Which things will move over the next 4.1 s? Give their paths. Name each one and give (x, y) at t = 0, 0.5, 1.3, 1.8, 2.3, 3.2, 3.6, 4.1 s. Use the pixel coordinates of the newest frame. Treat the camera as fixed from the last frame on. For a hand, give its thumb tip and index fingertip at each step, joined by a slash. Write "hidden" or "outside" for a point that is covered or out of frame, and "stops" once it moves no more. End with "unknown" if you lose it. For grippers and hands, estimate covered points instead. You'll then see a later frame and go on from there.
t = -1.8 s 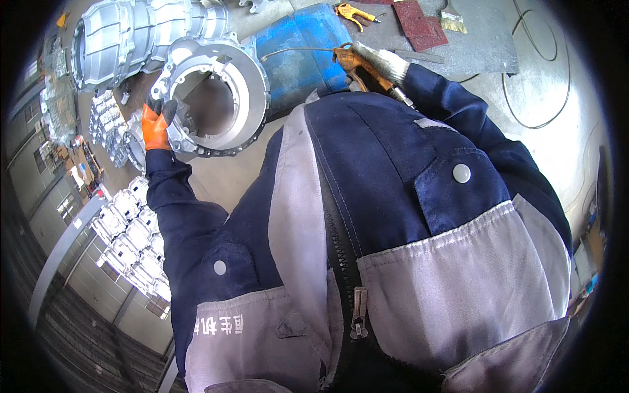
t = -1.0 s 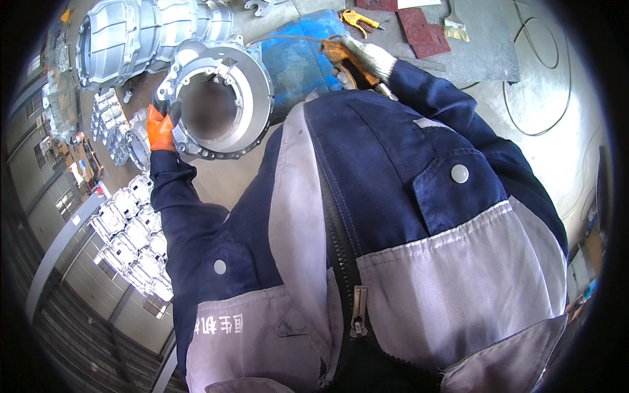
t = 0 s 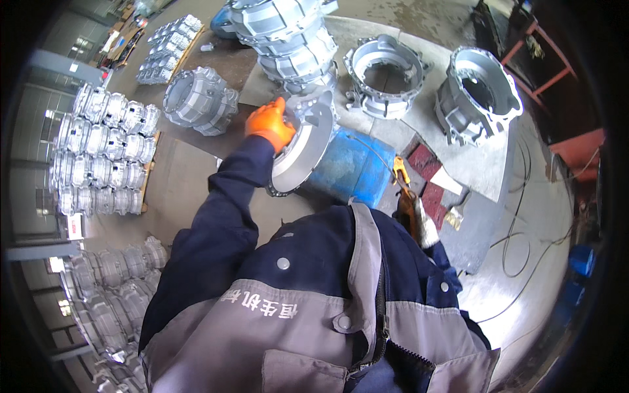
silver cast metal housing: (300, 142) (297, 138) (173, 75) (175, 88) stops
orange long-nozzle air blow gun: (407, 204) (413, 210) (335, 166) (318, 154) (327, 166) (408, 264) (396, 300) (389, 302)
left hand: (286, 122)/(278, 106) (275, 116)/(269, 95) (147, 68)/(141, 64) (167, 118)/(171, 119) (171, 133)/(170, 138) (353, 125)/(342, 98) (405, 103)/(400, 82) (398, 110)/(395, 103)
right hand: (425, 197)/(407, 196) (424, 203)/(408, 205) (337, 159)/(335, 167) (324, 136)/(320, 151) (339, 148)/(326, 157) (416, 271)/(403, 257) (398, 311)/(390, 294) (389, 312)/(383, 301)

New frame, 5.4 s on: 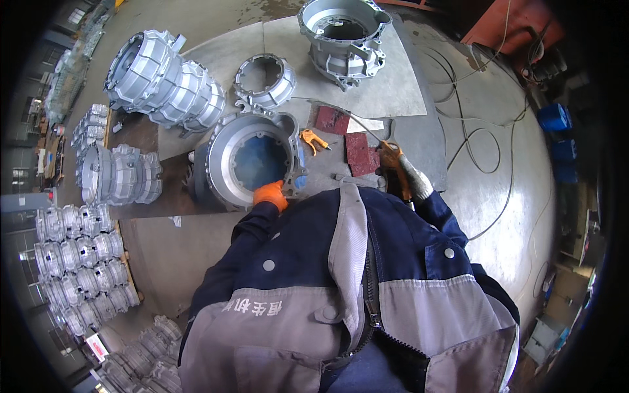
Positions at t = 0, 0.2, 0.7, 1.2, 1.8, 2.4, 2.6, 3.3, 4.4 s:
orange long-nozzle air blow gun: (393, 160) (366, 148) (375, 160) (390, 186) (369, 187) (368, 187) (368, 188) (371, 188) (379, 189)
left hand: (285, 199)/(281, 185) (270, 203)/(271, 191) (266, 210)/(258, 201) (267, 204)/(254, 198) (270, 204)/(258, 201) (271, 205)/(256, 201) (270, 203)/(256, 200) (272, 206)/(256, 201) (266, 196)/(259, 188)
right hand: (400, 154)/(383, 152) (367, 138)/(350, 141) (380, 155)/(370, 178) (399, 177)/(380, 184) (375, 175)/(363, 181) (374, 178)/(363, 185) (373, 178)/(362, 185) (376, 178)/(364, 184) (384, 181)/(372, 190)

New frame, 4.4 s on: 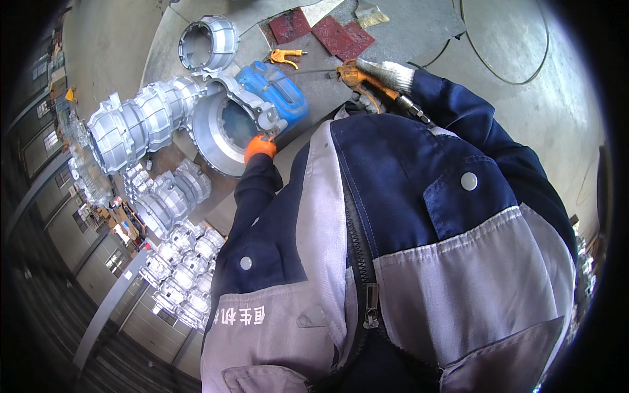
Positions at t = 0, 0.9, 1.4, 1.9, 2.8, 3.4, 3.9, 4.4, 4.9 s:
orange long-nozzle air blow gun: (359, 77) (356, 83) (352, 81) (356, 84) (350, 86) (351, 85) (350, 83) (346, 83) (342, 80)
left hand: (270, 141)/(262, 137) (272, 131)/(264, 131) (270, 133)/(263, 132) (249, 133)/(245, 136) (245, 135)/(245, 134) (245, 137)/(241, 135) (243, 137)/(243, 137) (249, 143)/(244, 141) (262, 148)/(257, 146)
right hand: (357, 66)/(352, 81) (353, 71)/(350, 83) (347, 62)/(344, 75) (351, 63)/(348, 84) (342, 69)/(341, 87) (345, 66)/(346, 86) (344, 70)/(346, 85) (339, 64)/(338, 83) (333, 62)/(330, 81)

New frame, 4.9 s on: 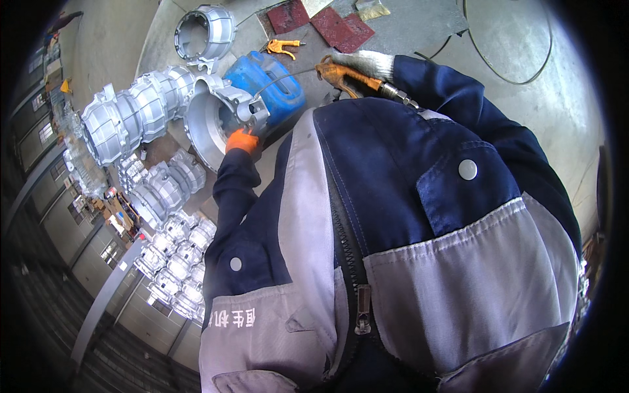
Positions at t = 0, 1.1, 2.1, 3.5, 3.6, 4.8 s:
orange long-nozzle air blow gun: (340, 73) (318, 45) (300, 48) (311, 41) (314, 38) (315, 33)
silver cast metal housing: (224, 120) (230, 124) (242, 112) (213, 122) (214, 122) (208, 127)
left hand: (257, 139)/(252, 137) (221, 149)/(210, 148) (209, 124)/(202, 126) (189, 135)/(184, 144) stops
right hand: (331, 54)/(327, 73) (306, 27)/(303, 40) (296, 29)/(296, 39) (306, 17)/(295, 38) (309, 16)/(299, 36) (312, 9)/(301, 33)

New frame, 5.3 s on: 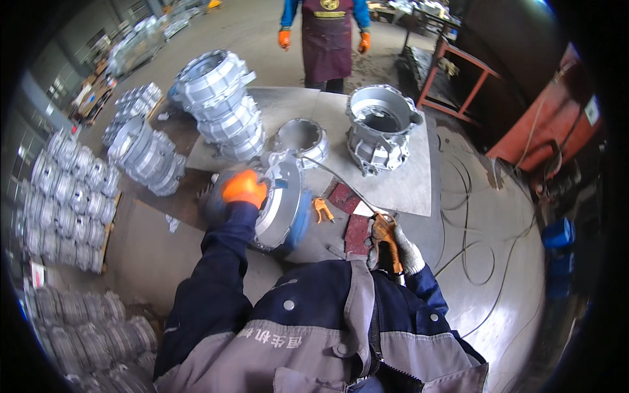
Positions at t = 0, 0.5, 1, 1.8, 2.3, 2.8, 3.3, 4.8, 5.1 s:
orange long-nozzle air blow gun: (385, 233) (379, 236) (383, 237) (402, 243) (385, 240) (384, 243) (381, 241) (381, 245) (390, 238)
right hand: (398, 227)/(378, 224) (391, 232)/(372, 231) (396, 233)/(376, 230) (411, 237)/(390, 237) (396, 236)/(380, 231) (397, 238)/(380, 233) (393, 238)/(374, 242) (393, 239)/(374, 236) (405, 232)/(383, 230)

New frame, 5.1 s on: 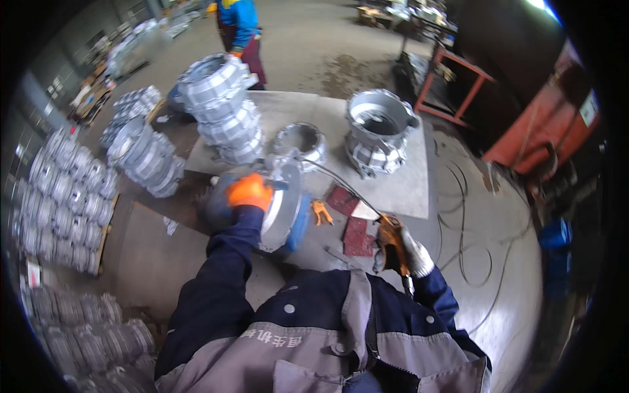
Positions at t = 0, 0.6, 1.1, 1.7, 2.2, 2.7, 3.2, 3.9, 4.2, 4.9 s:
orange long-nozzle air blow gun: (391, 236) (316, 222) (349, 183) (383, 219) (401, 211) (371, 217) (383, 212) (370, 264) (364, 269) (357, 218)
left hand: (267, 185)/(256, 185) (272, 182)/(260, 183) (269, 185)/(257, 181) (271, 185)/(260, 183) (268, 192)/(259, 189) (267, 201)/(255, 198) (264, 190)/(252, 185) (254, 182)/(240, 178) stops
right hand: (405, 229)/(384, 229) (334, 207)/(312, 219) (366, 176)/(341, 181) (398, 209)/(377, 215) (409, 211)/(397, 211) (379, 210)/(375, 225) (390, 207)/(375, 226) (380, 256)/(368, 270) (372, 257)/(362, 270) (364, 209)/(349, 219)

